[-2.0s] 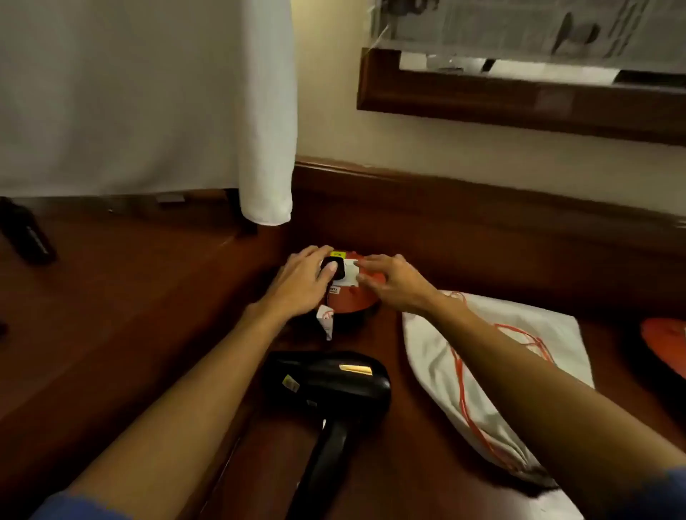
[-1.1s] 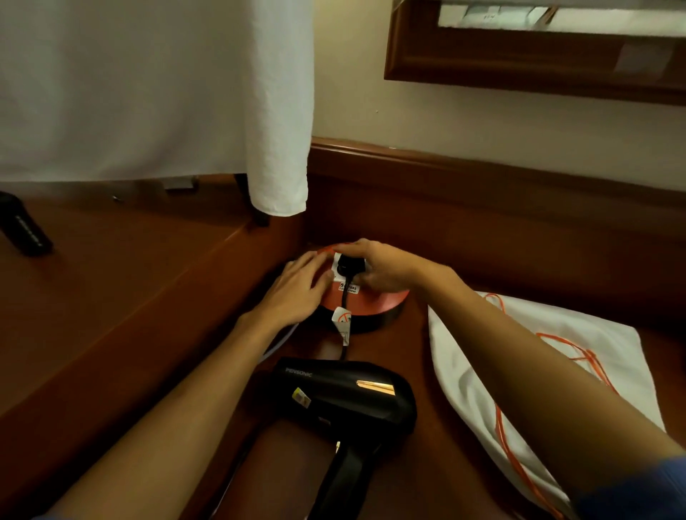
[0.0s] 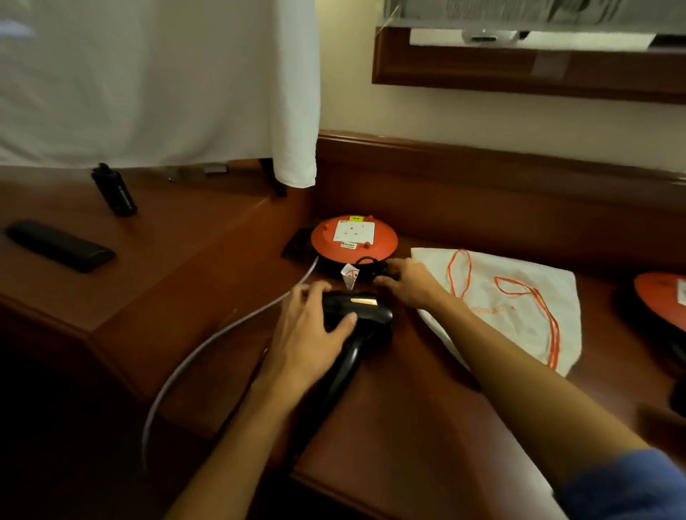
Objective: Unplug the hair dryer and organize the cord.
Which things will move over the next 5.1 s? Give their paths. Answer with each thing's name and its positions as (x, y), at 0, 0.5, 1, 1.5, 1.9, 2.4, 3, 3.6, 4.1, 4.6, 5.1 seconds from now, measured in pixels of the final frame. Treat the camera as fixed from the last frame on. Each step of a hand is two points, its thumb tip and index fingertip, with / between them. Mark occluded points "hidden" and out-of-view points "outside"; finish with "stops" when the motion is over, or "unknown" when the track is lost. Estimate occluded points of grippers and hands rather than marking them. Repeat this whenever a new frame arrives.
black hair dryer with cord: (359, 324) (349, 303) (443, 223) (477, 182) (460, 191) (350, 288) (428, 323) (365, 340) (375, 324) (365, 312) (369, 387)
left hand: (355, 314)/(331, 287) (356, 341)/(338, 329) (436, 275)/(424, 274) (453, 306)/(484, 344) (463, 406)/(451, 415) (457, 351)/(450, 317) (431, 331)/(456, 282) (433, 367)/(430, 348) (457, 334)/(449, 325) (466, 330)/(471, 314) (461, 428)/(436, 388)
right hand: (378, 278)/(382, 267) (408, 294)/(409, 271) (450, 265)/(418, 291) (468, 256)/(478, 215) (467, 262)/(490, 212) (435, 328)/(421, 302) (448, 355)/(437, 320) (464, 364)/(461, 342) (525, 313)/(535, 305) (469, 362)/(497, 396) (485, 361)/(479, 370)

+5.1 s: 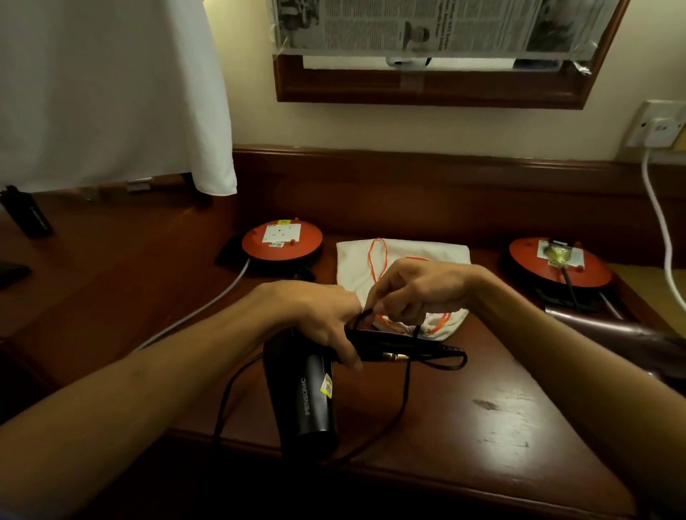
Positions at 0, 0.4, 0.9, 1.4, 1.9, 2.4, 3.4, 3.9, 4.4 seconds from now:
black hair dryer with cord: (300, 362) (301, 343) (283, 352) (279, 346) (279, 379) (268, 365) (287, 376) (285, 359) (281, 379)
left hand: (362, 366)/(346, 343) (357, 337)/(344, 327) (342, 347)/(326, 338) (330, 343)/(339, 328) (337, 377)/(331, 353) (327, 367)/(318, 345) (349, 367)/(347, 340) (346, 351)/(353, 318) (352, 380)/(369, 342)
right hand: (376, 310)/(376, 321) (369, 294)/(406, 293) (380, 303)/(385, 319) (344, 349)/(343, 361) (361, 314)/(351, 320) (359, 294)/(393, 304) (356, 313)/(371, 331) (362, 343)/(349, 314) (378, 346)/(361, 345)

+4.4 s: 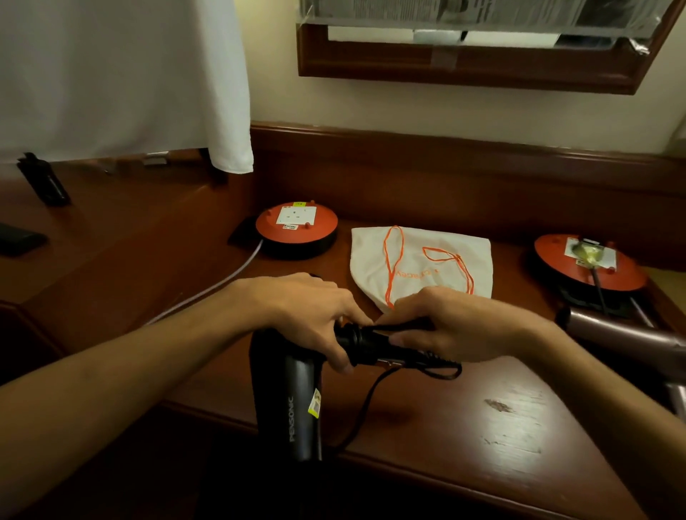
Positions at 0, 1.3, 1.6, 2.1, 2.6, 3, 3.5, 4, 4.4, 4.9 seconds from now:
black hair dryer with cord: (288, 365) (291, 345) (300, 374) (285, 348) (290, 333) (289, 381) (275, 375) (267, 338) (270, 368) (275, 379)
left hand: (361, 371)/(380, 334) (357, 344)/(363, 314) (369, 385)/(366, 351) (345, 348)/(345, 330) (349, 329)/(364, 308) (364, 395)/(360, 354) (352, 380)/(381, 352) (335, 331)/(345, 305) (346, 369)/(366, 343) (350, 389)/(361, 364)
right hand: (390, 339)/(372, 336) (370, 360)/(383, 390) (375, 327)/(396, 338) (410, 284)/(426, 299) (374, 346)/(371, 364) (368, 329)/(390, 335) (400, 353)/(384, 360) (375, 348)/(354, 363) (369, 372)/(375, 378) (367, 335)/(363, 345)

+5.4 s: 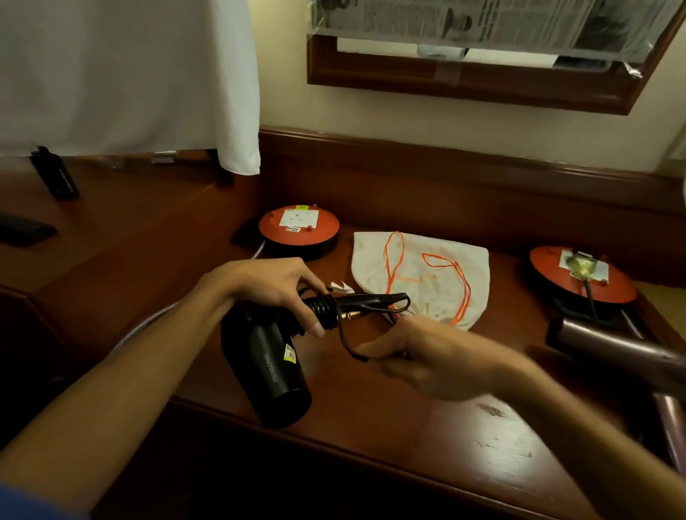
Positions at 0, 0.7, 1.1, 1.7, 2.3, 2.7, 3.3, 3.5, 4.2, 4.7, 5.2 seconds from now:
black hair dryer with cord: (263, 338) (267, 383) (263, 364) (259, 346) (234, 382) (232, 372) (253, 363) (267, 361) (276, 368) (276, 393) (285, 378)
left hand: (321, 331)/(333, 312) (343, 390)/(351, 368) (326, 364)/(348, 345) (320, 330)/(344, 306) (320, 386)/(329, 368) (307, 363)/(338, 339) (318, 341)/(344, 317) (326, 335)/(349, 310) (351, 312)/(356, 311) (366, 363)/(364, 347) (368, 353)/(362, 341)
right hand: (375, 361)/(365, 365) (353, 339)/(379, 345) (355, 327)/(368, 344) (358, 331)/(369, 349) (336, 352)/(359, 357) (328, 323)/(340, 334) (356, 329)/(355, 299) (353, 331)/(355, 296) (359, 343)/(354, 324) (371, 355)/(382, 363) (356, 330)/(365, 330)

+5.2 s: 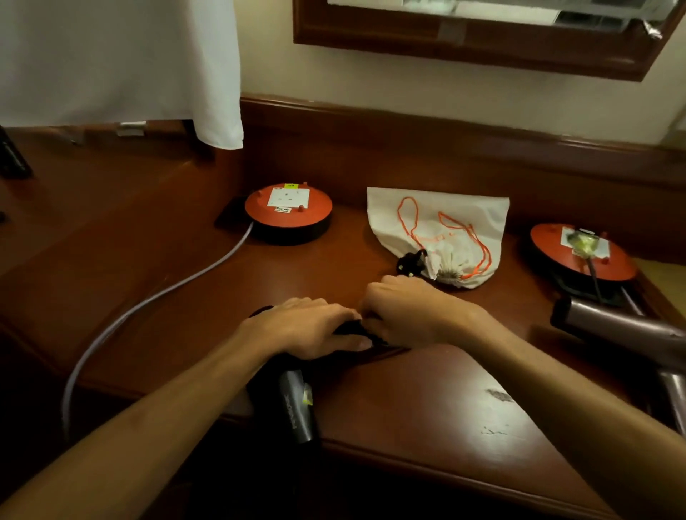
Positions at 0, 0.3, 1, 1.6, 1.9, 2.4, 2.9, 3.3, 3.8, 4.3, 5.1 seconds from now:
black hair dryer with cord: (285, 373) (267, 336) (254, 335) (272, 368) (268, 353) (257, 341) (269, 334) (288, 357) (290, 358) (299, 337) (301, 338)
left hand: (374, 343)/(365, 330) (341, 284)/(340, 286) (321, 260)/(326, 262) (367, 337)/(357, 306) (358, 312)/(348, 305) (333, 271)/(343, 273) (331, 263)/(335, 265) (364, 284)/(358, 279) (362, 286)/(359, 276) (357, 254)/(353, 259) (366, 261)/(357, 261)
right hand: (361, 319)/(371, 319) (336, 278)/(342, 289) (342, 297)/(338, 306) (342, 291)/(356, 300) (347, 286)/(348, 299) (334, 294)/(328, 273) (359, 311)/(364, 320) (386, 297)/(378, 291) (355, 306)/(338, 307) (379, 274)/(392, 262) (379, 271)/(381, 263)

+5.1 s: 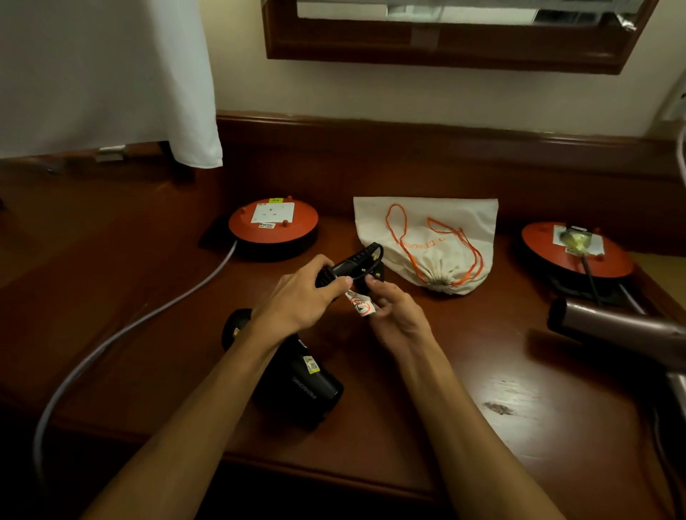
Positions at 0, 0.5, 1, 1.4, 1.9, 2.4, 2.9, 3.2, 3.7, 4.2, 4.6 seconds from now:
black hair dryer with cord: (285, 359) (290, 359) (296, 355) (301, 361) (285, 361) (290, 362) (275, 362) (264, 362) (269, 331) (272, 288) (272, 280)
left hand: (348, 274)/(340, 274) (345, 263)/(335, 274) (354, 254)/(335, 275) (355, 252)/(335, 278) (346, 262)/(345, 259) (349, 260)/(344, 264) (342, 268)/(334, 290) (343, 290)/(333, 306) (279, 329)/(227, 291) (273, 298)/(248, 258) (269, 288)/(253, 253)
right hand: (363, 283)/(366, 274) (369, 283)/(379, 283) (378, 279)/(394, 281) (379, 281)/(395, 277) (371, 290)/(363, 263) (370, 290)/(363, 258) (361, 290)/(353, 280) (366, 313)/(365, 276) (325, 300)/(325, 265) (286, 348)/(314, 302) (274, 323)/(285, 274)

